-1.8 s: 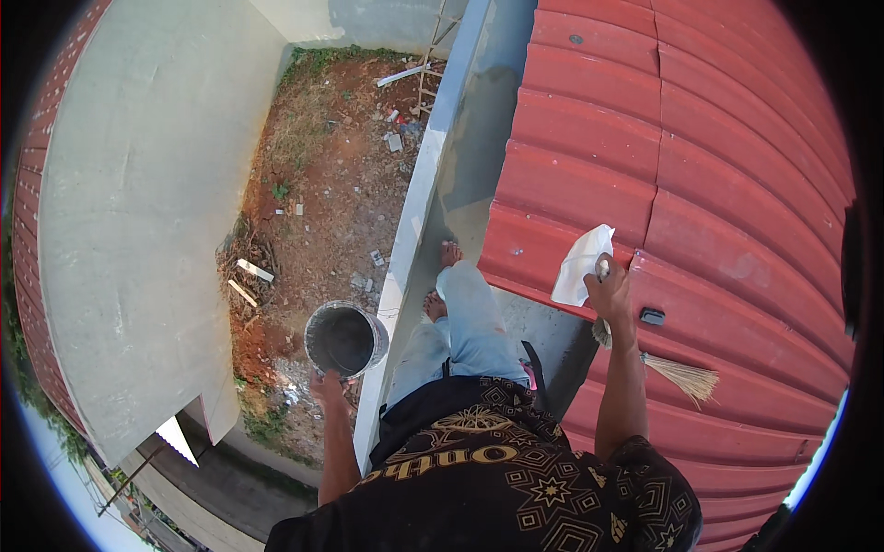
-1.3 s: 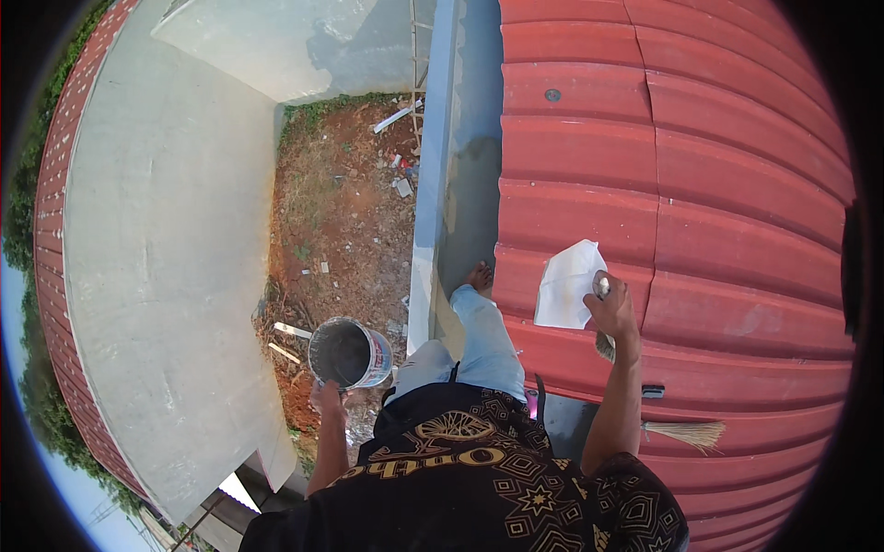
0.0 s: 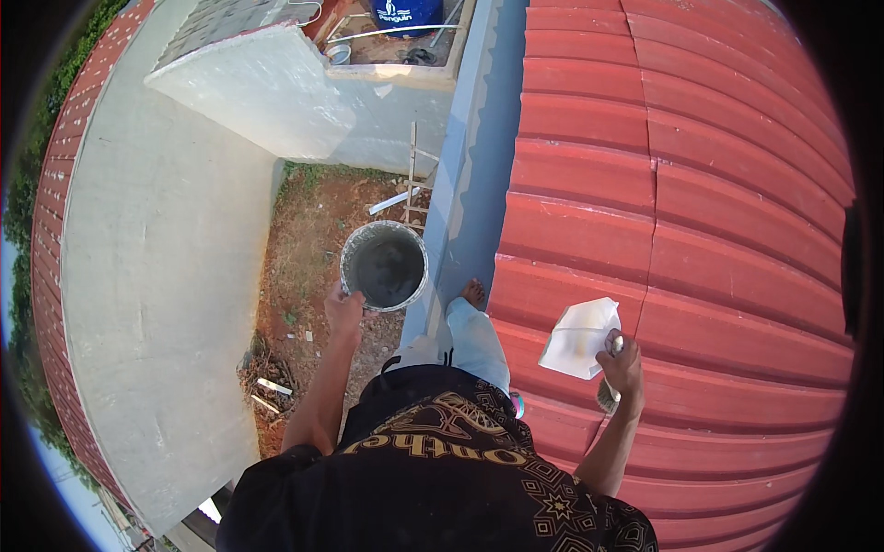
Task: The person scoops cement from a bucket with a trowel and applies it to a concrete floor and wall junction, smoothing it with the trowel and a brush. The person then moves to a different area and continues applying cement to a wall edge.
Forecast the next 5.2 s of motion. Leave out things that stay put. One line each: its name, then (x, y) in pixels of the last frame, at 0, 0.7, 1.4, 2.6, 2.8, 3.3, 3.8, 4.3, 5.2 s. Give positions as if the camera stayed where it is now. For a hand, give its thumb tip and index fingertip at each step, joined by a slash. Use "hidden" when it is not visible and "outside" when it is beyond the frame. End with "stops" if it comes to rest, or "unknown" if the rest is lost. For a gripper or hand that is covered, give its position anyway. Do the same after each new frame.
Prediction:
cement bucket with printed label: (384, 265) (464, 73) outside outside outside outside (420, 19) (394, 26) (367, 44)
white plastic bag: (579, 338) outside outside outside outside outside (400, 4) (389, 12) (363, 34)
cement-covered brush: (610, 375) outside outside outside outside outside outside outside (351, 26)
left hand: (360, 293)/(357, 276) (449, 78)/(444, 68) outside outside outside outside/(402, 2) (408, 22)/(407, 26) (389, 33)/(383, 38) (373, 49)/(366, 55)
right hand: (604, 352)/(610, 349) outside outside outside outside outside outside outside (351, 15)/(354, 21)

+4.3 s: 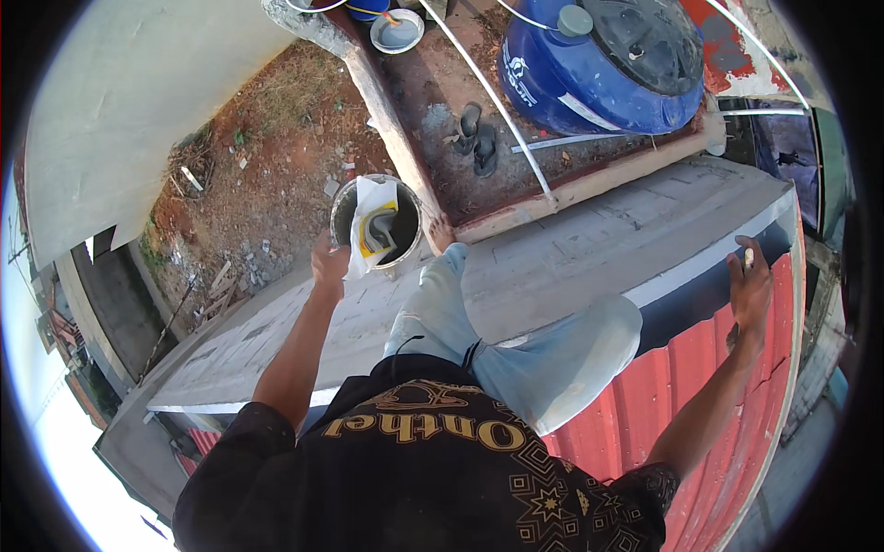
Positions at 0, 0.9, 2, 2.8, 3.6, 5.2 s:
cement bucket with printed label: (378, 222) (410, 93) stops
white plastic bag: (373, 224) (403, 90) stops
cement-covered brush: (740, 306) (440, 27) hidden hidden hidden hidden
orange-handled paintbrush: (389, 19) (389, 19) (400, 22) (414, 21) (376, 45) (363, 93)
left hand: (342, 248)/(337, 230) (403, 118)/(390, 113) (415, 101)/(407, 105) (510, 187)/(528, 202) (476, 143)/(471, 145) (485, 135)/(489, 141)
right hand: (735, 259)/(739, 246) (457, 11)/(456, 21) (398, 14)/(397, 13) (429, 15)/(422, 10) (389, 38)/(398, 33) (380, 88)/(389, 80)

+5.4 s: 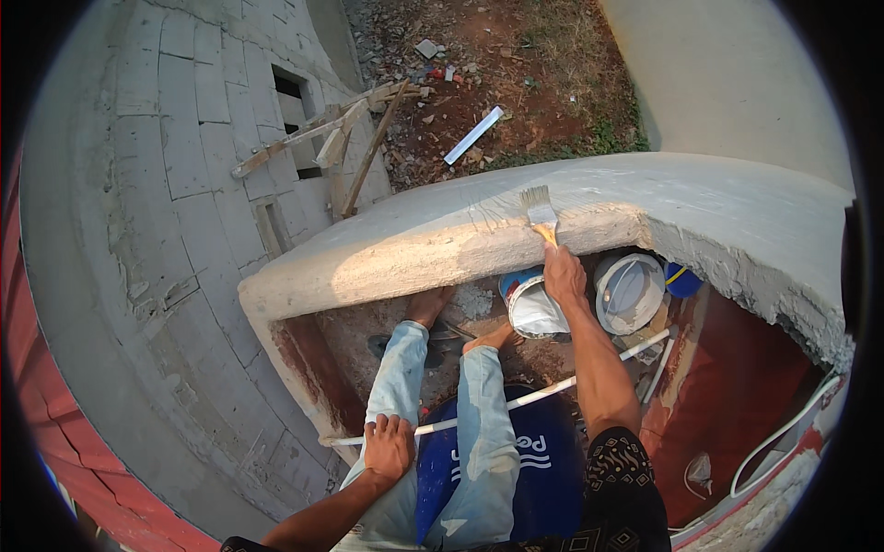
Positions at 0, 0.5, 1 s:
left hand: (413, 432)/(405, 429) (398, 430)/(397, 419) (386, 431)/(389, 419)

